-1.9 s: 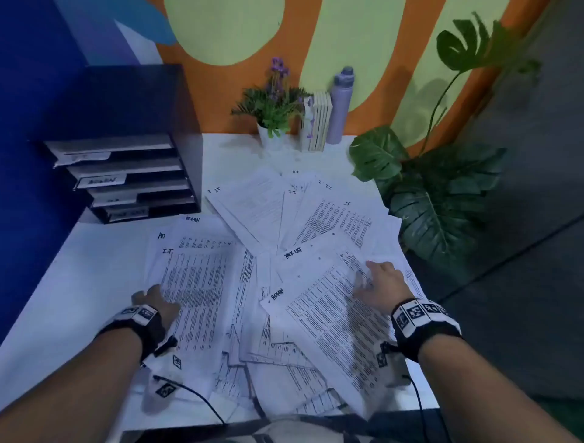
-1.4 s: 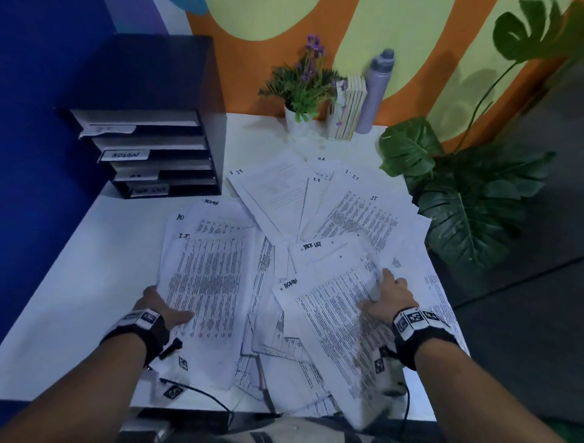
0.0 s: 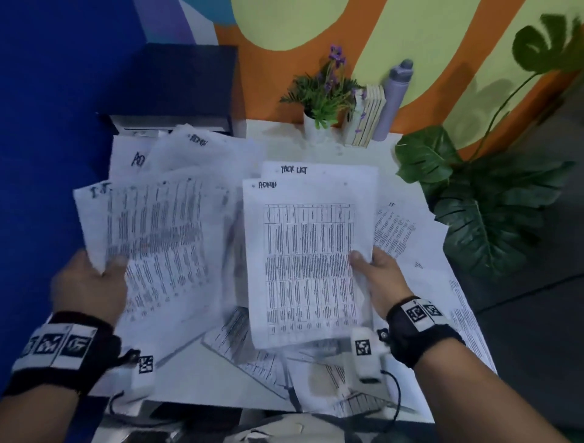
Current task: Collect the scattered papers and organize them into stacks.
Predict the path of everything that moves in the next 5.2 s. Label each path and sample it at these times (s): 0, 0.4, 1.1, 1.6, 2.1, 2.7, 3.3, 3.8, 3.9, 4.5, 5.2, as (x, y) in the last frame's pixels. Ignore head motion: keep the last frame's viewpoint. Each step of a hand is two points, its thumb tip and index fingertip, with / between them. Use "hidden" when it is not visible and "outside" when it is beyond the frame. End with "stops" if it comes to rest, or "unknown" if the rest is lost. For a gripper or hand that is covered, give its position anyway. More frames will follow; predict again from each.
stack of printed papers marked ADMIN: (308, 260) (314, 296) (325, 304) (290, 296) (279, 300) (285, 302) (302, 309) (307, 310) (305, 302) (294, 298) (301, 321)
bunch of printed tables marked I.T.: (160, 242) (249, 238) hidden hidden hidden hidden hidden hidden hidden hidden hidden
small bunch of text sheets marked IT: (429, 292) (429, 292) (428, 299) (403, 240) (378, 227) (394, 194) (323, 302) hidden hidden hidden hidden
printed table sheet marked ADMIN: hidden hidden hidden hidden hidden hidden (405, 281) (400, 282) (401, 282) (394, 276) (326, 264)
left hand: (121, 251)/(116, 254) (271, 274)/(266, 261) (275, 297)/(272, 282) (247, 295)/(232, 280) (235, 304)/(221, 287) (242, 301)/(231, 290) (250, 267)/(240, 276) (267, 302)/(254, 282) (262, 297)/(251, 280) (247, 301)/(238, 286) (249, 270)/(238, 273)
right hand: (351, 254)/(347, 250) (360, 276)/(378, 255) (450, 312)/(452, 306) (438, 236)/(434, 237) (390, 238)/(392, 242) (441, 204)/(441, 200) (355, 279)/(363, 270) (418, 294)/(434, 290) (413, 297)/(420, 297) (403, 288)/(413, 287) (366, 264)/(370, 252)

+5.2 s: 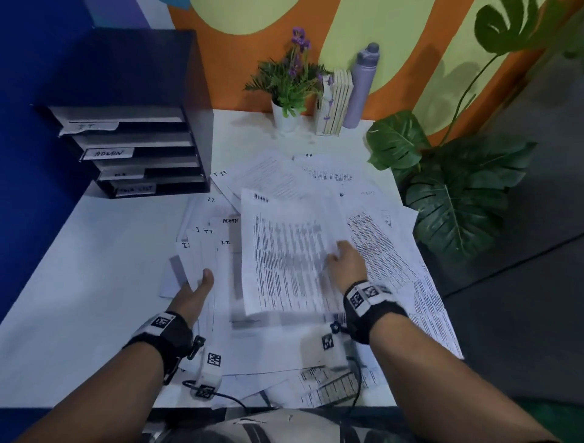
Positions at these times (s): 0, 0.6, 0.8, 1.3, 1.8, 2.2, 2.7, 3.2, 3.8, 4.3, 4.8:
stack of printed papers marked ADMIN: (269, 315) (286, 244) (291, 254) (318, 209) (300, 239) (294, 221) (283, 231) (279, 231) (265, 233) (164, 299) (135, 302)
left hand: (211, 267)/(203, 270) (233, 242)/(228, 226) (260, 258)/(251, 234) (271, 246)/(270, 227) (260, 280)/(262, 253) (263, 219)/(241, 205) (223, 164)/(214, 175) (249, 262)/(227, 221) (218, 261)/(211, 242) (76, 313)/(85, 298) (55, 299)/(47, 273)
right hand: (332, 253)/(337, 241) (333, 232)/(353, 205) (326, 245)/(332, 225) (357, 230)/(358, 206) (355, 248)/(342, 205) (338, 222)/(352, 187) (346, 229)/(332, 187) (326, 250)/(335, 222) (300, 244)/(313, 217) (180, 299)/(173, 282) (154, 302)/(155, 293)

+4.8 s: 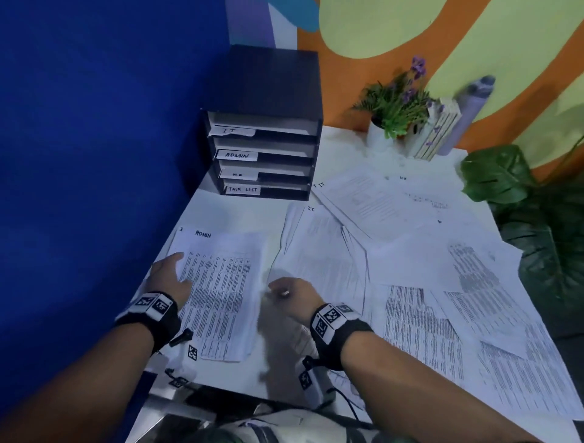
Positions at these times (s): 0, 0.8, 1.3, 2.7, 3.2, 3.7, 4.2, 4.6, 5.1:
stack of printed papers marked ADMIN: (217, 292) (196, 291) stops
stack of text papers marked I.T.: (370, 206) (370, 206) (377, 215) (353, 262) (402, 306) (404, 314) (348, 289) (344, 298) (337, 295)
fanned bunch of sheets marked ADMIN: hidden hidden hidden hidden (476, 271) (465, 264) (433, 261) (450, 256) (504, 220)
left hand: (189, 279)/(182, 254) (357, 229)/(330, 229) (366, 228)/(357, 214) (324, 280)/(319, 270) (376, 305)/(378, 300) (388, 312)/(373, 284) (332, 281)/(321, 262) (322, 300)/(309, 281) (319, 302)/(308, 280)
right hand: (274, 298)/(272, 289) (463, 262)/(462, 257) (450, 264)/(448, 261) (513, 290)/(522, 307) (465, 320)/(460, 319) (509, 306)/(522, 299) (461, 282)/(479, 286) (500, 264)/(505, 269) (576, 228)/(575, 233)

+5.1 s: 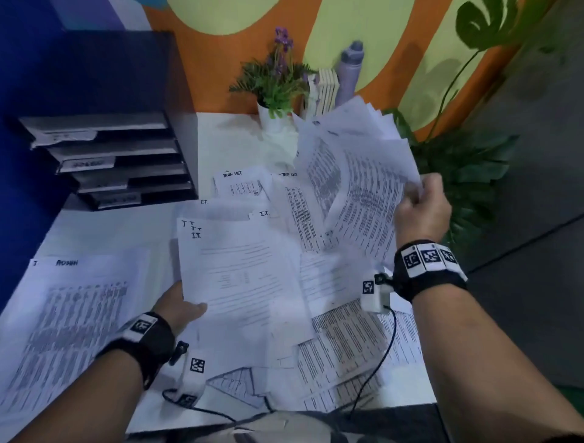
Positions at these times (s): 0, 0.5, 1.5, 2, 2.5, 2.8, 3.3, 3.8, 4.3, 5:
stack of text papers marked I.T.: (239, 292) (258, 329) (230, 317) (238, 318) (261, 316) (256, 349) (266, 293) (250, 297) (253, 297) (259, 306)
fanned bunch of sheets marked ADMIN: (360, 187) (300, 217) hidden hidden hidden hidden hidden hidden hidden hidden
bunch of sheets marked TASK LIST: (301, 215) (310, 212) (323, 209) (322, 207) (348, 130) (273, 248) (271, 287) hidden hidden hidden
left hand: (207, 308)/(198, 286) (222, 305)/(211, 284) (193, 306)/(183, 291) (203, 313)/(190, 295) (236, 304)/(221, 285) (206, 277)/(202, 280) (222, 300)/(204, 289) (204, 294)/(199, 285) (209, 297)/(202, 289) (220, 312)/(202, 280)
right hand: (413, 184)/(414, 189) (356, 195)/(360, 200) (348, 240)/(352, 229) (359, 217)/(363, 215) (434, 146)/(435, 151) (341, 252)/(337, 251) (323, 274)/(323, 254) (325, 277)/(338, 262) (336, 246)/(333, 248) (337, 252)/(336, 259)

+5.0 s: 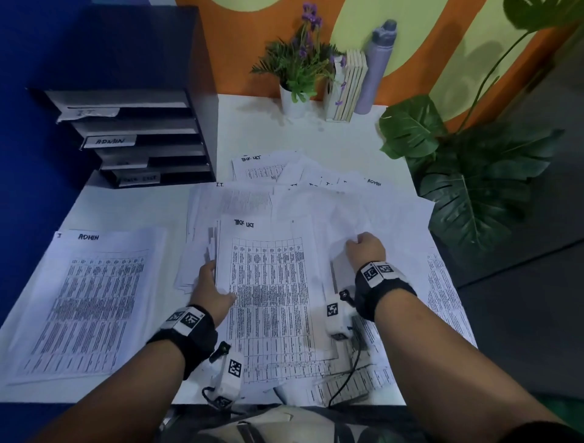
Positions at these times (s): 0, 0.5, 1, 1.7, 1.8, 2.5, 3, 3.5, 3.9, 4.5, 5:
stack of text papers marked I.T.: (272, 292) (284, 299) (277, 296) (302, 309) (302, 309) (283, 308) (281, 308) (278, 289) (279, 292) (304, 188) (310, 240)
printed sheet marked H.R.: (333, 219) (357, 185) (278, 297) (311, 310) (311, 310) hidden hidden hidden hidden hidden hidden
text sheet marked IT: hidden (312, 205) (312, 205) (343, 171) (345, 174) (278, 317) (274, 324) hidden hidden hidden hidden
bunch of loose sheets marked IT: (224, 206) (224, 206) (224, 206) (213, 219) (212, 217) (224, 209) (186, 191) (267, 325) hidden hidden hidden
left hand: (233, 296)/(217, 263) (270, 260)/(237, 226) (256, 284)/(255, 256) (213, 256)/(188, 262) (212, 254)/(184, 254) (198, 245)/(197, 231) (138, 213)/(127, 203) (237, 298)/(221, 293) (238, 296)/(219, 279) (244, 221)/(232, 188) (253, 255)/(252, 217)
right hand: (354, 244)/(353, 251) (377, 192)/(377, 186) (341, 242)/(336, 232) (395, 205)/(397, 203) (396, 195)/(396, 194) (330, 308)/(351, 274) (334, 299)/(344, 285) (339, 278)/(340, 280) (322, 288)/(325, 280) (360, 225)/(371, 195) (377, 225)/(412, 149)

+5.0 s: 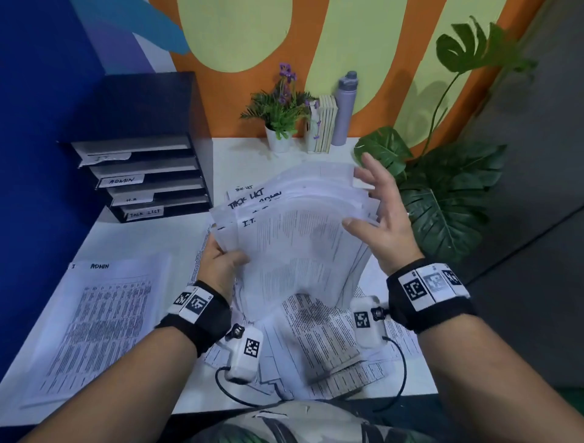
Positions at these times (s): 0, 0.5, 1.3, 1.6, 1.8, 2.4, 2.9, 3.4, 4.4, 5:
stack of text papers marked I.T.: (297, 242) (303, 250) (270, 239) (187, 292) (136, 317) (97, 332) stops
stack of printed tables marked IT: hidden hidden hidden (314, 289) (314, 289) (314, 289) (309, 317) (299, 273) (336, 268) (294, 292)
left hand: (250, 258)/(247, 227) (270, 277)/(251, 249) (223, 281)/(206, 257) (120, 338)/(109, 315) (62, 367)/(51, 345) (127, 308)/(124, 287) (253, 305)/(250, 301) (265, 270)/(253, 271) (305, 252)/(311, 241) (250, 285)/(232, 260)
right hand: (345, 220)/(361, 160) (352, 260)/(365, 220) (293, 266)/(296, 240) (208, 289)/(221, 272) (174, 303)/(183, 290) (210, 285)/(215, 282) (351, 300)/(356, 291) (337, 271)/(341, 280) (377, 274)/(367, 263) (328, 265)/(334, 258)

